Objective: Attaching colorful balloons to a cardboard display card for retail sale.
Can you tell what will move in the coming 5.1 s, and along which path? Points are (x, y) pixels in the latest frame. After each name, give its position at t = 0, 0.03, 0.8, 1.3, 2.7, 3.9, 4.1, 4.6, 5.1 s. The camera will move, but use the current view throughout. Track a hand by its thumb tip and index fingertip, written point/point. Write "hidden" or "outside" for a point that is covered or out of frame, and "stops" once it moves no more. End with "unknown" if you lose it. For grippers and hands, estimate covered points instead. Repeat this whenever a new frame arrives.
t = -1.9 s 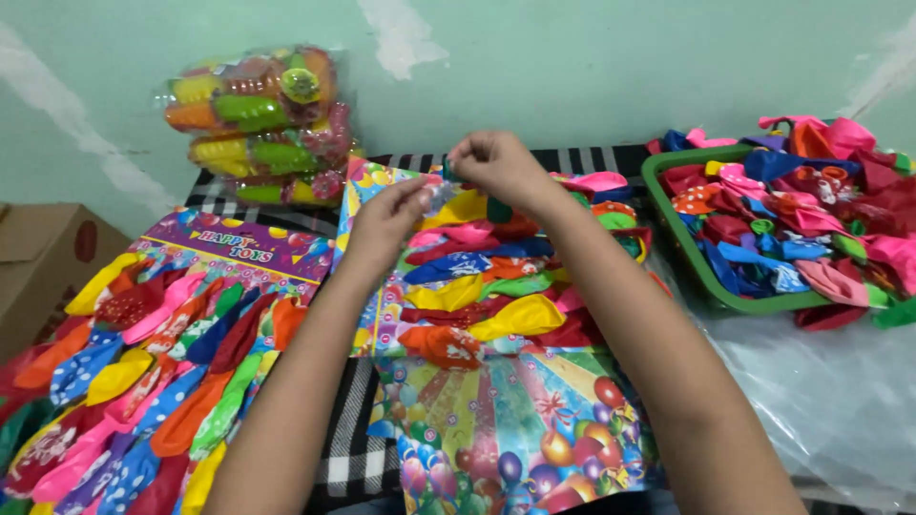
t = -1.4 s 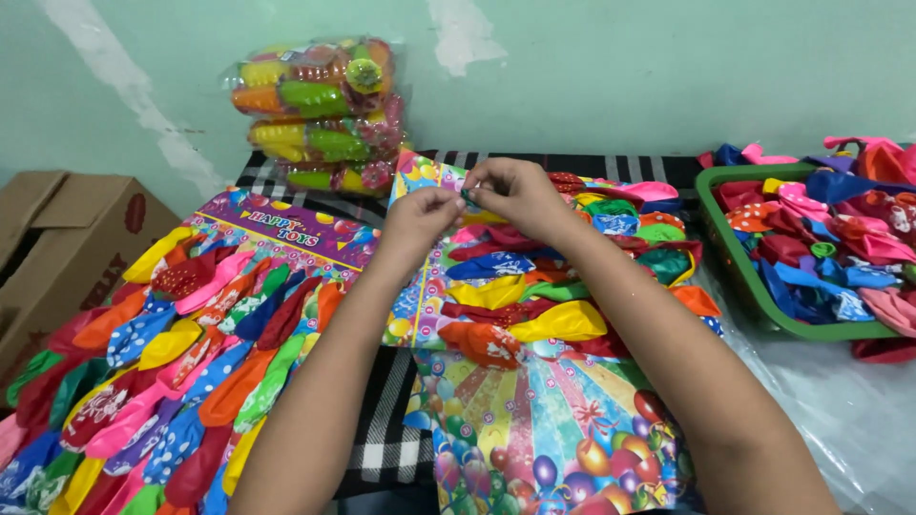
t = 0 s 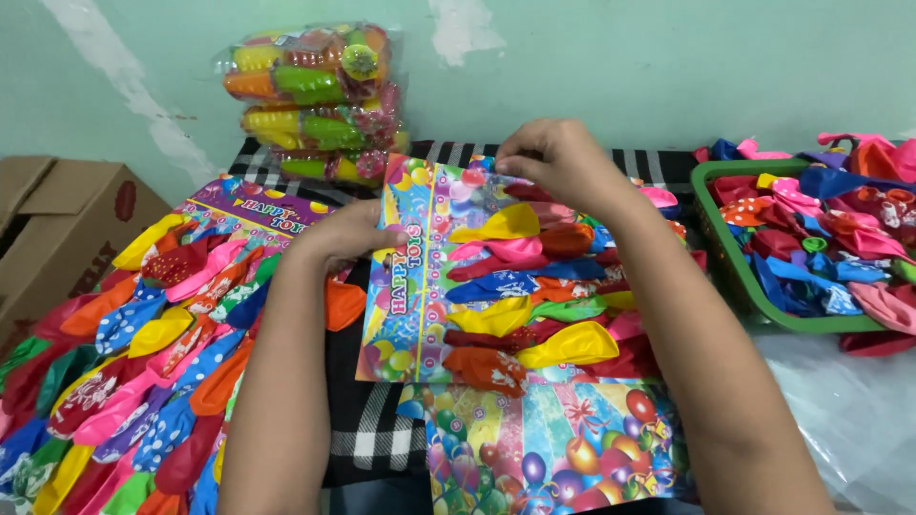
dark green balloon: (484, 166) (483, 167) hidden hidden (472, 204) (475, 225) stops
orange polka-dot balloon: (744, 212) (744, 212) (744, 212) (744, 212) (744, 212) (744, 212) (749, 218) (678, 192) (507, 182)
left hand: (412, 240)/(415, 226) (414, 237)/(417, 226) (425, 217)/(426, 214) (423, 217)/(424, 213) (424, 221)/(424, 208) (397, 200)/(376, 155) (477, 192)/(486, 160) (640, 197)/(648, 230) (515, 194)/(519, 190)
right hand: (502, 167)/(497, 162) (494, 173)/(490, 170) (457, 217)/(463, 214) (456, 220)/(459, 219) (492, 213)/(491, 211) (733, 188)/(730, 185) (781, 222)/(772, 211) (704, 196)/(690, 179) (513, 166)/(506, 175)

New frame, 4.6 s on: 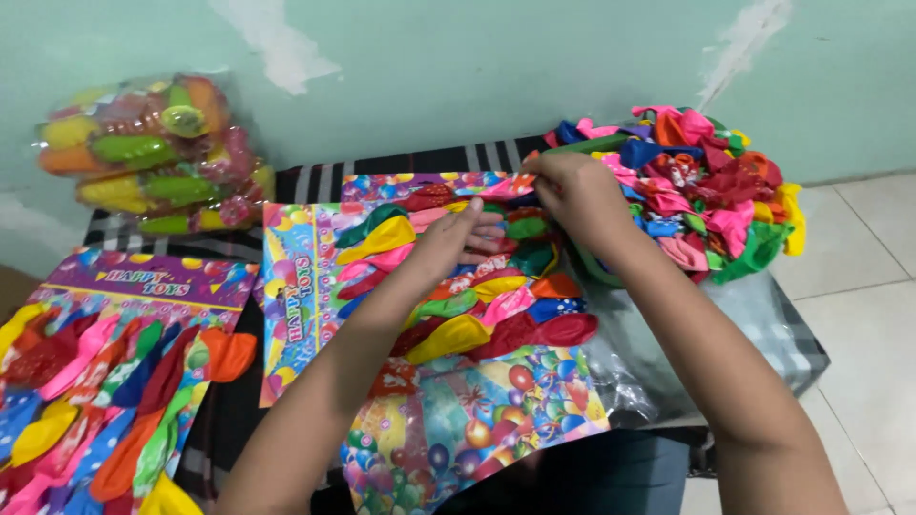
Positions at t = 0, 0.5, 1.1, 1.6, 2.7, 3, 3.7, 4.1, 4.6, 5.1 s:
orange polka-dot balloon: (515, 183) (366, 203) (325, 201) (328, 210) hidden hidden hidden (371, 231) (375, 215) (331, 219)
left hand: (475, 200)/(499, 220) (376, 212)/(381, 207) (328, 211)/(322, 192) (322, 212)/(313, 193) (290, 219)/(289, 203) (295, 230)/(297, 209) (291, 223)/(294, 204) stops
right hand: (537, 182)/(524, 169) (369, 187)/(368, 194) (337, 208)/(330, 207) (330, 210)/(318, 206) (343, 213)/(336, 210) (342, 225)/(342, 221) (344, 226)/(341, 226) (355, 223)/(351, 218) (370, 204)/(364, 198) (337, 224)/(332, 220)

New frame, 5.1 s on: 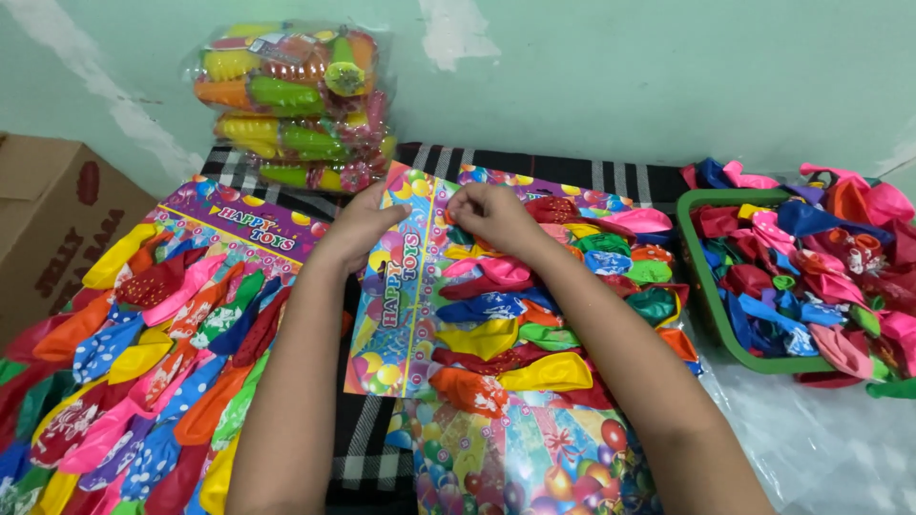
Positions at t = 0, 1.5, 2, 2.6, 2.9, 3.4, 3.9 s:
left hand: (411, 211)/(413, 189) (440, 204)/(436, 202) (434, 213)/(435, 205) (424, 211)/(435, 195) (402, 206)/(427, 175) stops

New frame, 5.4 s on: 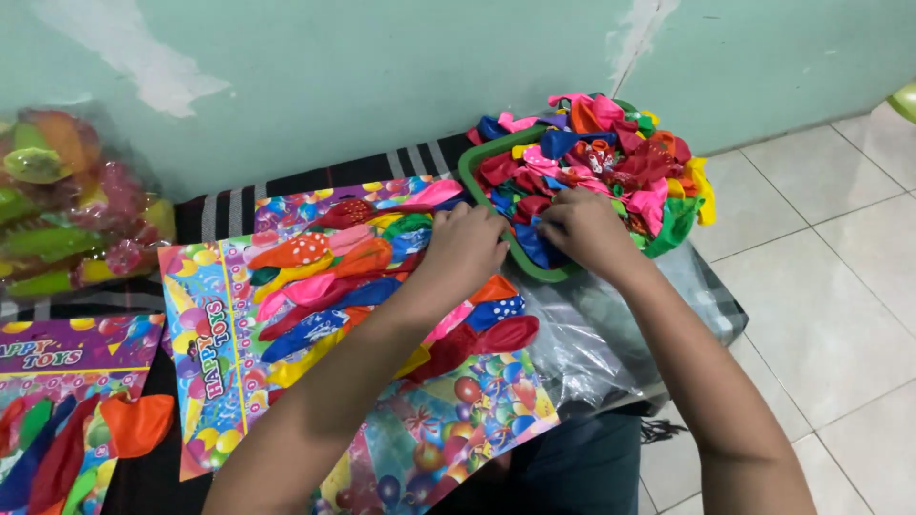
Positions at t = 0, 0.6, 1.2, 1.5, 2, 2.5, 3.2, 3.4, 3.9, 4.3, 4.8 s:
light blue printed balloon: (535, 226) (274, 246) (159, 249) (129, 273) hidden hidden hidden hidden (82, 205) stops
blue-header display card with balloons: (343, 322) (343, 322) (343, 322) (343, 322) (348, 308) (323, 316) (312, 318) (309, 319) (306, 312) (239, 189) (223, 151)
left hand: (506, 245)/(504, 232) (307, 223)/(301, 204) (235, 238)/(243, 233) (231, 242)/(235, 243) (216, 263)/(184, 241) (180, 277)/(139, 232) (176, 267)/(139, 222) (172, 267)/(136, 222) (136, 237)/(128, 195) (78, 239)/(151, 223) (132, 202)/(114, 152)
right hand: (541, 230)/(544, 225) (301, 215)/(301, 215) (236, 235)/(224, 229) (235, 244)/(221, 243) (254, 240)/(248, 241) (269, 243)/(268, 244) (266, 243)/(268, 241) (263, 253)/(263, 248) (265, 162)/(264, 168) outside/(383, 48) outside/(372, 5)

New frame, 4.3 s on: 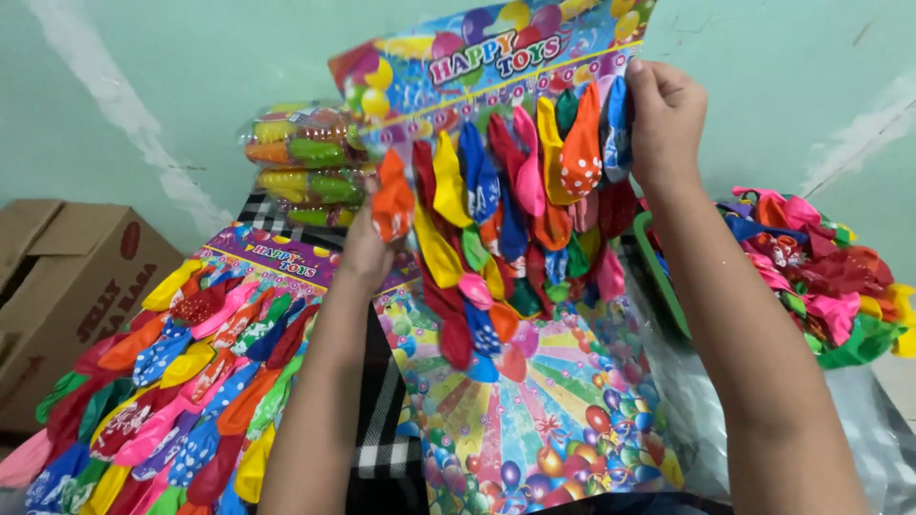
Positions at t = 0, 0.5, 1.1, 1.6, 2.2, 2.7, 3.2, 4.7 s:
blue-header display card with balloons: (508, 179) (527, 148) (497, 165) (417, 169) (167, 342) (236, 365) (241, 364) (193, 374)
empty purple-header display card: (515, 375) (515, 375) (515, 375) (515, 375) (515, 375) (515, 375) (515, 375) (518, 342)
left hand: (370, 186)/(404, 192) (413, 172)/(419, 136) (410, 173)/(420, 149) (312, 118)/(323, 107) (69, 239)/(81, 226) (177, 291)/(172, 277) (152, 291)/(154, 284) (423, 261)/(402, 240)
right hand: (636, 62)/(638, 107) (679, 62)/(655, 75) (580, 153)/(582, 131) (541, 127)/(534, 107) (306, 308)/(304, 283) (324, 362)/(331, 356) (351, 327)/(351, 301) (580, 443)/(563, 426)

